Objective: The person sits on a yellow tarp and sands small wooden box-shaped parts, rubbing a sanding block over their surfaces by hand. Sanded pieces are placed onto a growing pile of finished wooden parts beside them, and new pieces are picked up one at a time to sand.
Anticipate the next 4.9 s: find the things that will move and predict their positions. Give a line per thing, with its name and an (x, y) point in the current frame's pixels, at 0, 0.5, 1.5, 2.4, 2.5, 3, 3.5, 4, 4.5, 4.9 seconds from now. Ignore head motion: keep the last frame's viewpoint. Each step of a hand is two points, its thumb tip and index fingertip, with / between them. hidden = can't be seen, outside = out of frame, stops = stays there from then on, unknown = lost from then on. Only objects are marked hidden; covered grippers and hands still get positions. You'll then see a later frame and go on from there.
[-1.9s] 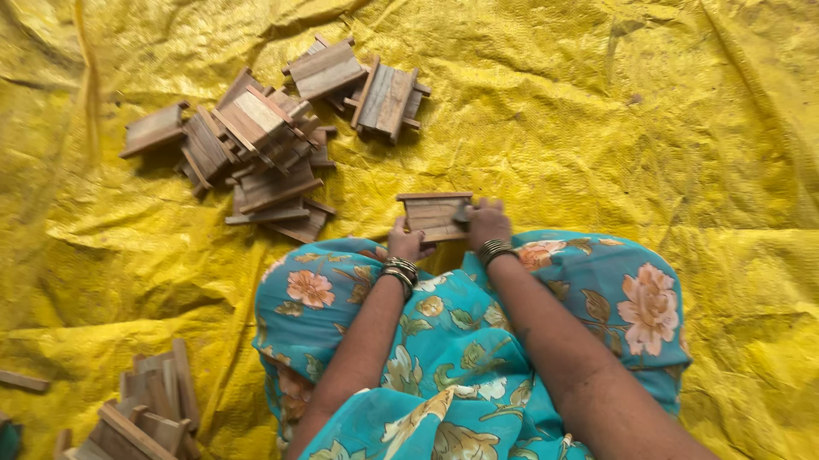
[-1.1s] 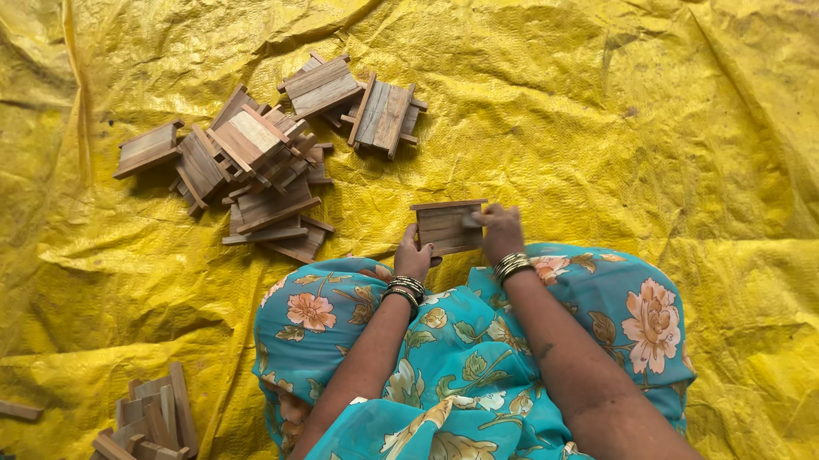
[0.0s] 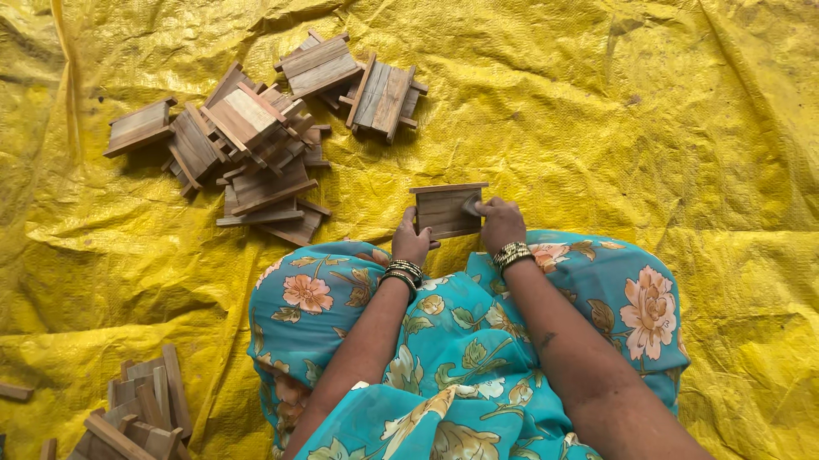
small wooden slatted panel: (448, 211) (455, 205) (451, 208) (453, 203) (452, 207) (450, 207) (449, 206) (431, 184) (486, 218) (452, 214)
dark folded sandpaper pad: (471, 207) (467, 221) (485, 213) (440, 219) (472, 206) (464, 205) (464, 206) (514, 187) (521, 174) (515, 180)
left hand: (429, 228)/(418, 207) (430, 222)/(427, 199) (424, 224)/(421, 203) (431, 221)/(427, 201) (430, 222)/(427, 201) (429, 224)/(426, 203) (429, 223)/(424, 203) (409, 208)/(406, 189) (431, 226)/(447, 210) (388, 208)/(413, 199)
right hand: (489, 217)/(474, 207) (468, 221)/(459, 216) (498, 215)/(492, 206) (464, 226)/(445, 211) (482, 218)/(469, 199) (475, 212)/(464, 195) (473, 220)/(459, 198) (514, 183)/(515, 172) (528, 182)/(501, 172) (522, 188)/(501, 175)

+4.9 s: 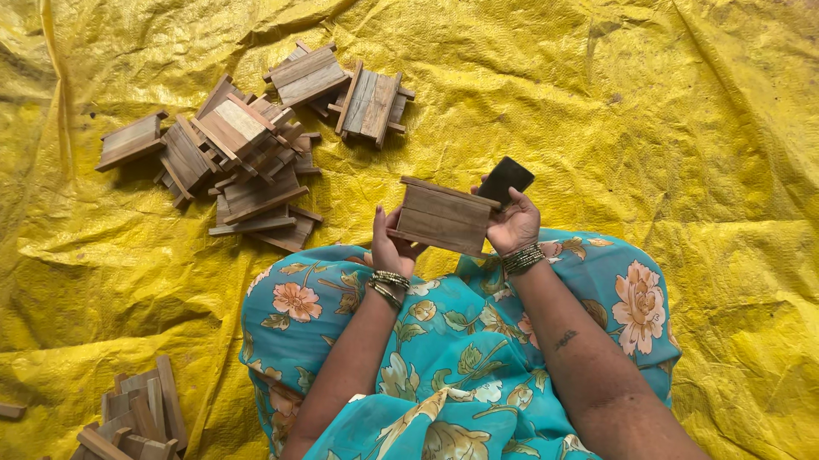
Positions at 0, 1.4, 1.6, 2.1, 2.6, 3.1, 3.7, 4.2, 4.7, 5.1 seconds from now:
small wooden slatted panel: (444, 217) (439, 210) (438, 219) (441, 216) (446, 212) (448, 203) (440, 213) (436, 210) (429, 198) (422, 201)
dark folded sandpaper pad: (505, 181) (426, 225) (458, 215) (457, 208) (443, 232) (438, 214) (448, 204) (436, 202) (434, 216) (463, 214)
left hand: (381, 214)/(405, 204) (412, 215)/(419, 220) (414, 217)/(418, 223) (426, 216)/(428, 222) (427, 215)/(429, 224) (437, 213)/(434, 215) (439, 225)/(431, 222) (437, 225)/(428, 222) (416, 208)/(409, 203) (413, 207)/(408, 205)
right hand: (512, 189)/(492, 178) (440, 241)/(427, 215) (464, 232)/(454, 208) (466, 222)/(449, 204) (462, 249)/(446, 227) (449, 236)/(436, 219) (448, 228)/(445, 203) (456, 226)/(441, 203) (456, 234)/(433, 218) (475, 215)/(464, 203)

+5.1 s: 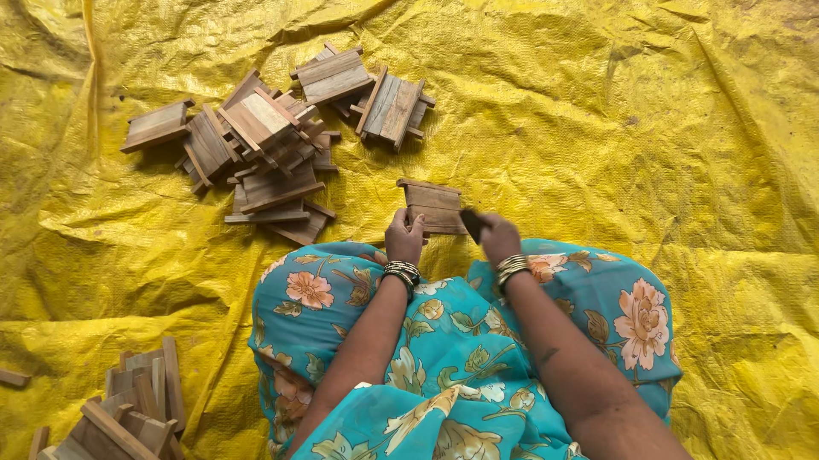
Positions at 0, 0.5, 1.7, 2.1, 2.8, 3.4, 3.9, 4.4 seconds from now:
small wooden slatted panel: (433, 207) (447, 224) (448, 222) (454, 225) (445, 218) (440, 208) (452, 222) (456, 219)
dark folded sandpaper pad: (471, 224) (454, 209) (480, 214) (483, 215) (472, 219) (447, 228) (496, 192) (460, 210)
left hand: (422, 212)/(418, 210) (428, 226)/(424, 214) (430, 226)/(428, 217) (432, 229)/(430, 217) (438, 226)/(430, 216) (428, 214)/(428, 221) (444, 229)/(440, 217) (453, 233)/(447, 224)
right hand: (483, 225)/(473, 213) (472, 212)/(464, 207) (489, 210)/(481, 207) (493, 212)/(486, 209) (471, 220)/(482, 207) (455, 232)/(458, 220) (498, 206)/(493, 191) (475, 229)/(459, 202)

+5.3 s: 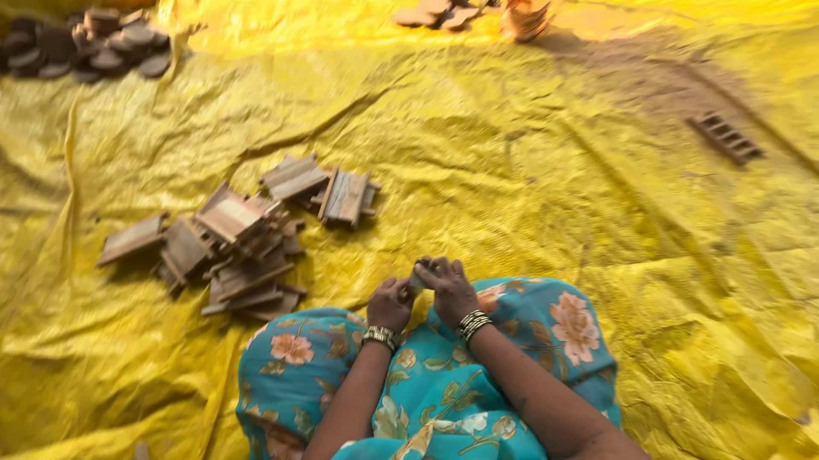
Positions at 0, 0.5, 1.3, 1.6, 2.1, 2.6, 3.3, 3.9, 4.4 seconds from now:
small wooden slatted panel: (415, 281) (372, 257) (349, 192) (383, 155) (391, 130) (444, 235) (418, 285) (389, 277) (390, 283)
dark folded sandpaper pad: (421, 275) (437, 248) (594, 191) (535, 160) (492, 145) (493, 252) (398, 284) stops
left hand: (413, 293)/(409, 281) (364, 276)/(351, 260) (325, 210)/(304, 192) (348, 162)/(341, 157) (373, 126)/(371, 121) (434, 239)/(421, 235) (390, 273)/(379, 265) (367, 268)/(364, 272) (372, 268)/(364, 276)
right hand: (438, 291)/(415, 267) (443, 262)/(427, 243) (602, 206)/(587, 179) (540, 167)/(536, 154) (491, 145)/(488, 150) (492, 242)/(490, 246) (396, 311)/(388, 284) (405, 310)/(389, 282) (413, 315)/(396, 287)

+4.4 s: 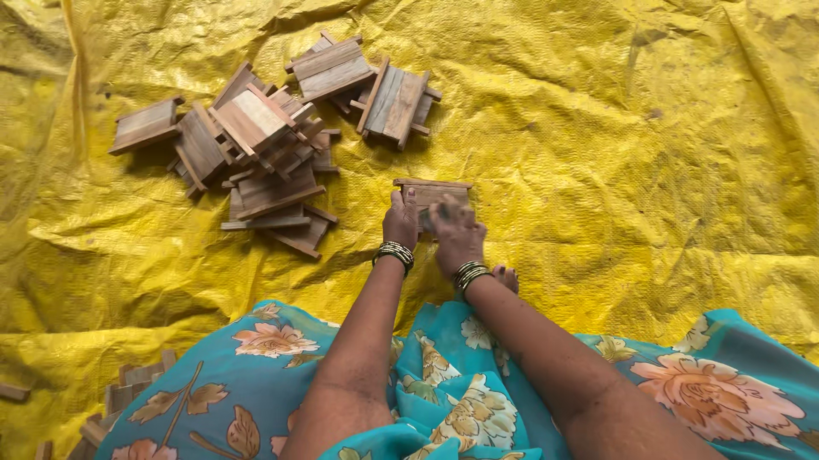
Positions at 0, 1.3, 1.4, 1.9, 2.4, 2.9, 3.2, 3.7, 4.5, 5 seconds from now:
small wooden slatted panel: (433, 206) (434, 208) (435, 207) (431, 207) (431, 206) (431, 205) (437, 198) (439, 193) (446, 191) (448, 198)
dark folded sandpaper pad: (442, 210) (461, 221) (456, 220) (457, 223) (461, 224) (463, 215) hidden hidden hidden (442, 198)
left hand: (414, 188)/(404, 192) (409, 188)/(407, 190) (409, 187)/(406, 186) (405, 188)/(403, 189) (406, 186)/(403, 188) (406, 183)/(404, 194) (414, 182)/(408, 188) (426, 180)/(416, 190) stops
right hand: (452, 245)/(438, 212) (462, 247)/(469, 216) (455, 249)/(461, 216) (452, 249)/(457, 220) (465, 250)/(476, 219) (466, 236)/(468, 206) (432, 222)/(418, 186) (434, 198)/(435, 183) (446, 222)/(434, 191) (442, 227)/(437, 193)

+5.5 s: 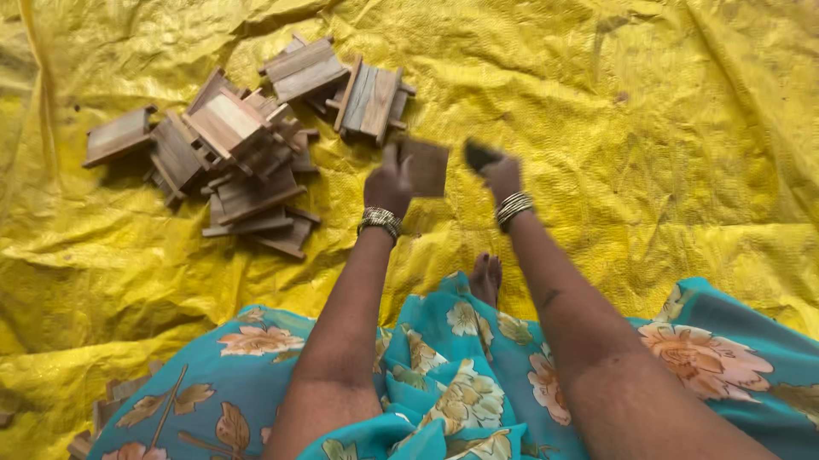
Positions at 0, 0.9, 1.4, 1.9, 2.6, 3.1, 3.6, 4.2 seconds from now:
small wooden slatted panel: (420, 167) (326, 124) hidden hidden hidden hidden (163, 372) (163, 372)
dark folded sandpaper pad: (479, 156) (495, 115) (612, 141) (584, 121) (585, 146) (580, 199) (582, 193) (602, 183)
stacked pair of greyish wooden panels: (371, 100) (371, 100) (371, 100) (371, 100) (371, 100) (375, 107) (383, 140) (392, 136)
left hand: (406, 160)/(397, 153) (328, 132)/(307, 126) (194, 254)/(178, 250) (157, 283)/(144, 275) (243, 150)/(236, 144) (392, 152)/(360, 115) (390, 178)/(357, 139) (262, 159)/(246, 145)
right hand: (476, 166)/(470, 139) (495, 121)/(495, 102) (635, 144)/(623, 121) (606, 132)/(592, 109) (609, 153)/(582, 138) (609, 208)/(579, 193) (609, 200)/(582, 184) (627, 190)/(600, 176)

